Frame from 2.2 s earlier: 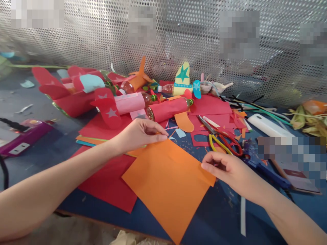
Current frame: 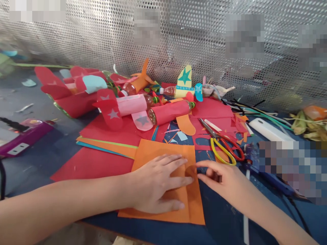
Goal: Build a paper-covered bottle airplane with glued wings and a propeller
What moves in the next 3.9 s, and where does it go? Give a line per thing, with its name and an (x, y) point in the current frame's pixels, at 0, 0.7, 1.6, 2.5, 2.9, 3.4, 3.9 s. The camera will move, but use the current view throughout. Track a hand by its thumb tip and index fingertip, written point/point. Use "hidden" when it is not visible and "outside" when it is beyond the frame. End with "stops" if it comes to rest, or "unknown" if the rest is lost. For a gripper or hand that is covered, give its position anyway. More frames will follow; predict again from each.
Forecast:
orange paper sheet: (162, 182) (157, 183) (180, 157) (184, 162) (193, 164) (178, 154) (183, 169)
left hand: (182, 208)/(191, 180) (185, 191)/(189, 157) (184, 225)/(199, 209) (178, 206)/(189, 201) (172, 156)/(180, 151) (165, 130)/(164, 140) (170, 136)/(172, 139)
right hand: (200, 175)/(193, 171) (195, 179)/(184, 170) (206, 159)/(205, 168) (216, 148)/(217, 161) (241, 147)/(215, 147) (214, 153)/(208, 154) (211, 169)/(196, 167)

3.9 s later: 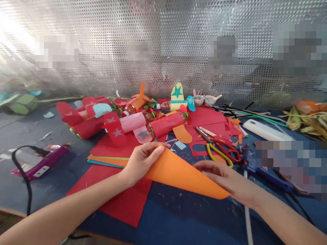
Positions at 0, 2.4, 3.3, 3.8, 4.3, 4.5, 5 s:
orange paper sheet: (179, 174) (179, 146) (175, 135) (182, 133) (175, 135) (173, 133) (173, 122)
red and yellow scissors: (217, 146) (217, 146) (217, 146) (217, 146) (215, 150) (215, 151) (250, 201)
left hand: (165, 146)/(169, 148) (160, 142)/(158, 140) unknown
right hand: (200, 171)/(192, 172) (208, 147)/(210, 151) (201, 150)/(199, 145) (211, 147)/(206, 144) (213, 149)/(215, 147) (213, 149)/(215, 151) (251, 198)/(232, 198)

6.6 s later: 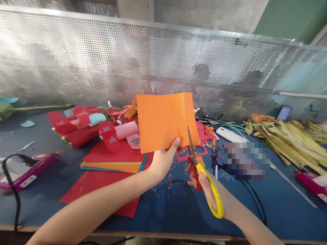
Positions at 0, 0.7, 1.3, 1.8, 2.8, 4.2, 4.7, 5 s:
orange paper sheet: (166, 122) (167, 123) (168, 124) (169, 123) (170, 126) (174, 128) (175, 132) (176, 132)
red and yellow scissors: (200, 174) (199, 173) (198, 174) (199, 173) (201, 165) (203, 158) (204, 152) (204, 151)
left hand: (178, 139)/(180, 148) (179, 139)/(181, 149) (180, 141)/(181, 149) (181, 140)/(182, 148) (186, 143)/(187, 154) (190, 147)/(189, 155) (193, 151)/(193, 165) (192, 151)/(193, 164)
right hand: (196, 173)/(187, 175) (193, 173)/(190, 179) (191, 175)/(191, 181) (194, 175)/(190, 179) (194, 165)/(186, 166) (197, 157)/(185, 159) (200, 152)/(191, 159) (199, 150)/(192, 159)

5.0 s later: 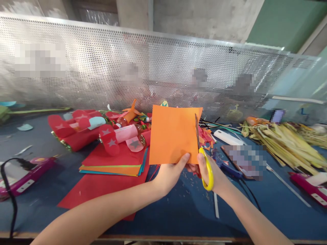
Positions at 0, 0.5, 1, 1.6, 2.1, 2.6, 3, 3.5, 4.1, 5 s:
orange paper sheet: (175, 135) (175, 135) (176, 138) (174, 139) (166, 133) (168, 136) (163, 139) stops
red and yellow scissors: (202, 153) (201, 151) (201, 148) (198, 148) (201, 147) (217, 160) (216, 180) (229, 178) (201, 151) (187, 150)
folded orange paper strip: hidden hidden hidden hidden hidden (196, 155) (194, 164) (177, 173) (191, 180) (194, 207)
left hand: (191, 153)/(192, 166) (191, 153)/(192, 164) (192, 156)/(193, 167) (190, 155)/(190, 164) (180, 146)/(179, 152) (169, 136)/(165, 138) (187, 164)/(195, 147) (192, 166)/(195, 167) (181, 176)/(184, 178) (186, 231)/(190, 207)
right hand: (197, 152)/(191, 161) (193, 150)/(192, 162) (196, 145)/(191, 154) (192, 142)/(187, 153) (201, 133)/(195, 152) (224, 138)/(212, 163) (226, 158)/(212, 185) (247, 158)/(222, 184) (197, 147)/(204, 152) (195, 144)/(197, 143)

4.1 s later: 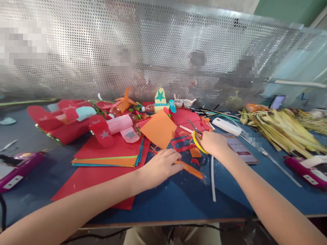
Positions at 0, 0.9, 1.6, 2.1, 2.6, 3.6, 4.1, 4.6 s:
red and yellow scissors: (198, 140) (184, 139) stops
folded orange paper strip: (188, 168) (191, 194) (194, 188) stops
cream marker pen: (186, 129) (188, 129) (189, 124) (183, 132) (190, 155) (192, 144) (184, 140) (180, 142)
left hand: (178, 165)/(181, 167) (183, 217)/(187, 194) (183, 214)/(191, 191) (173, 163)/(172, 149) (178, 168)/(179, 170) (179, 170)/(178, 162) (185, 194)/(187, 181) (185, 195)/(186, 182)
right hand: (194, 136)/(202, 140) (192, 133)/(194, 131) (191, 126)/(191, 129) (195, 134)/(196, 136) (177, 168)/(184, 164) (188, 154)/(194, 159) (187, 146)/(196, 152) (185, 151)/(194, 155)

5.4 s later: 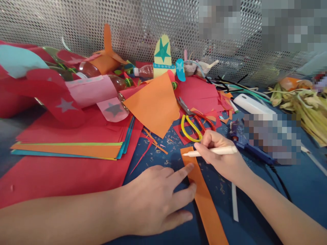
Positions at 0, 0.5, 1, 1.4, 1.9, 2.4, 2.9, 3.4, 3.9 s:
folded orange paper strip: (203, 195) (203, 195) (203, 195) (203, 195) (203, 195) (203, 193) (187, 173) (189, 195) (192, 199)
cream marker pen: (211, 152) (213, 149) (219, 147) (221, 150) (232, 143) (231, 144) (233, 142) (232, 142) (213, 155)
left hand: (190, 214)/(194, 189) (190, 213)/(194, 189) (190, 211)/(194, 188) (190, 212)/(193, 189) (188, 211)/(193, 189) (191, 216)/(195, 190) (197, 236)/(182, 194) (197, 244)/(187, 187) (194, 236)/(195, 186)
right hand: (193, 143)/(209, 152) (197, 141)/(212, 150) (203, 139)/(219, 148) (205, 141)/(222, 150) (214, 131)/(228, 143) (214, 132)/(227, 143) (216, 130)/(228, 141) (217, 128)/(223, 141) (197, 149)/(204, 153)

